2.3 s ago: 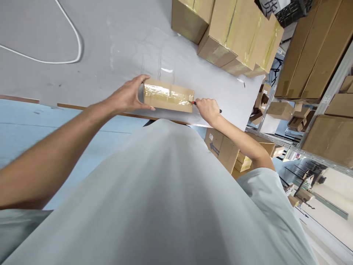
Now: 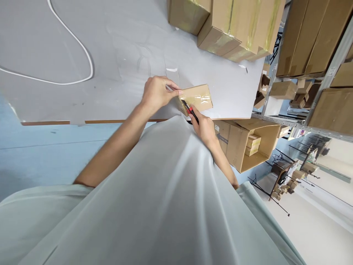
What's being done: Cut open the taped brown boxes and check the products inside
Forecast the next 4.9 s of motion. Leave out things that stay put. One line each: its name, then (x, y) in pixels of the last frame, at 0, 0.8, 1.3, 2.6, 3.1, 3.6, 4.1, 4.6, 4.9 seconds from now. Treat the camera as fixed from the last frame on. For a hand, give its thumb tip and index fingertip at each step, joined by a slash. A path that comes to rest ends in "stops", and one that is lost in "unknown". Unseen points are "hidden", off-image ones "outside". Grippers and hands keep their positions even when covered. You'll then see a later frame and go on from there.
red and black utility knife: (191, 113) (184, 107) (187, 116) (211, 101) (210, 101) (212, 106) (212, 104) (212, 106) (212, 107)
left hand: (182, 92)/(181, 91) (181, 92)/(182, 92) (183, 92)/(181, 92) (204, 102)/(202, 100) (207, 103)/(206, 97) (209, 107)/(206, 100) (209, 107)/(207, 100) (211, 109)/(208, 100) (210, 110)/(208, 101)
right hand: (191, 116)/(189, 104) (186, 112)/(186, 103) (190, 120)/(188, 113) (211, 102)/(210, 94) (207, 105)/(211, 94) (211, 108)/(212, 100) (210, 103)/(213, 96) (214, 109)/(212, 105) (214, 112)/(212, 109)

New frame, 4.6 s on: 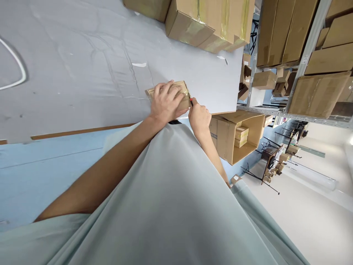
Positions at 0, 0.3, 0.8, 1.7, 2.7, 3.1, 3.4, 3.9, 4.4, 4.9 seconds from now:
small taped brown cardboard box: (170, 98) (173, 98) (161, 102) (164, 99) (164, 100) (165, 98) (165, 98) (159, 101) (160, 102) (176, 99)
red and black utility knife: (192, 104) (193, 105) (201, 113) (192, 103) (171, 103) (167, 101) (204, 93) (220, 93) (191, 102) (199, 96)
left hand: (190, 107)/(187, 98) (190, 108)/(187, 99) (175, 115)/(170, 98) (155, 118)/(133, 85) (158, 113)/(142, 87) (154, 111)/(138, 88) (154, 113)/(136, 87) (146, 111)/(123, 89) (146, 113)/(123, 93) (158, 93)/(157, 93)
right hand: (194, 106)/(192, 102) (195, 110)/(193, 107) (199, 113)/(196, 110) (191, 102)/(188, 101) (162, 105)/(163, 104) (152, 102)/(157, 104) (191, 95)/(193, 97) (210, 93)/(211, 95) (177, 98)/(187, 104) (190, 97)/(191, 98)

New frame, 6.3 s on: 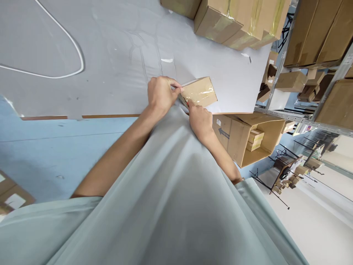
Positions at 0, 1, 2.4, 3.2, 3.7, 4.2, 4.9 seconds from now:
small taped brown cardboard box: (199, 93) (197, 91) (199, 94) (179, 98) (181, 86) (182, 84) (181, 92)
red and black utility knife: hidden (210, 96) (216, 105) (213, 100) (212, 97) stops
left hand: (181, 88)/(182, 88) (211, 103)/(210, 94) (211, 108)/(214, 98) (172, 115)/(158, 82) (170, 101)/(161, 74) (168, 89)/(160, 91) (165, 89)/(161, 91)

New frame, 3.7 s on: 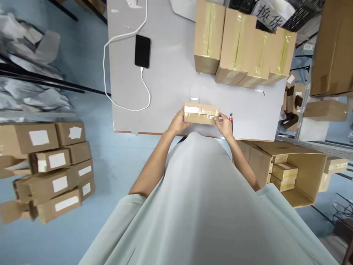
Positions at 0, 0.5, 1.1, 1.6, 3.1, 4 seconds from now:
small taped brown cardboard box: (201, 114) (201, 113) (200, 118) (200, 117) (194, 118) (194, 118)
left hand: (191, 125)/(188, 107) (190, 116)/(185, 118) (188, 117)/(185, 118) (189, 123)/(186, 118) (195, 113)/(184, 99) unknown
right hand: (215, 118)/(216, 114) (215, 113)/(217, 113) (211, 122)/(214, 125) (217, 106)/(216, 108) (216, 106)/(211, 100) unknown

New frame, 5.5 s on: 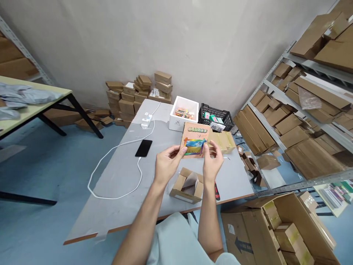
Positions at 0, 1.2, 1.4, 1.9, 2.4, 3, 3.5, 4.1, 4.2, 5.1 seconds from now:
small peach book with colorful cover: (195, 141) (201, 139) (201, 140) (187, 140) (181, 133) (194, 142) (189, 137) (190, 143) (189, 144) (207, 142)
left hand: (189, 147)/(188, 149) (190, 152)/(191, 150) (194, 157)/(199, 156) (175, 147)/(180, 149) (173, 143)/(174, 147) (177, 148)/(177, 142) (174, 144)/(174, 146) (179, 152)/(176, 141) (177, 153)/(177, 149) (199, 165)/(201, 157)
right hand: (208, 144)/(207, 142) (197, 153)/(200, 144) (191, 150)/(192, 150) (193, 143)/(194, 156) (187, 143)/(187, 136) (193, 145)/(189, 148) (196, 144)/(201, 138) (197, 149)/(192, 158) (197, 150)/(192, 156) (203, 152)/(197, 158)

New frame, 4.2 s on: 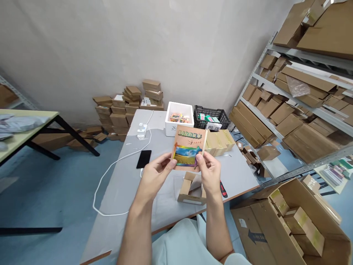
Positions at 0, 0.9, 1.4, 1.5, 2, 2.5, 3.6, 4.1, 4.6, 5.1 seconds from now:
small peach book with colorful cover: (189, 148) (205, 141) (198, 142) (195, 141) (199, 146) (188, 151) (186, 156) (183, 205) (179, 114) (179, 117)
left hand: (178, 159)/(177, 154) (201, 167)/(202, 158) (187, 156)/(186, 157) (184, 156)/(185, 155) (184, 157)/(183, 148) (171, 157)/(171, 156) (166, 149)/(177, 156) (176, 201)/(176, 199) unknown
right hand: (197, 153)/(193, 159) (203, 154)/(198, 160) (208, 151)/(208, 146) (206, 152)/(208, 145) (200, 150)/(203, 164) (189, 155)/(187, 153) (201, 146)/(188, 156) (189, 197)/(188, 199) (188, 117)/(189, 117) (215, 191)/(217, 193)

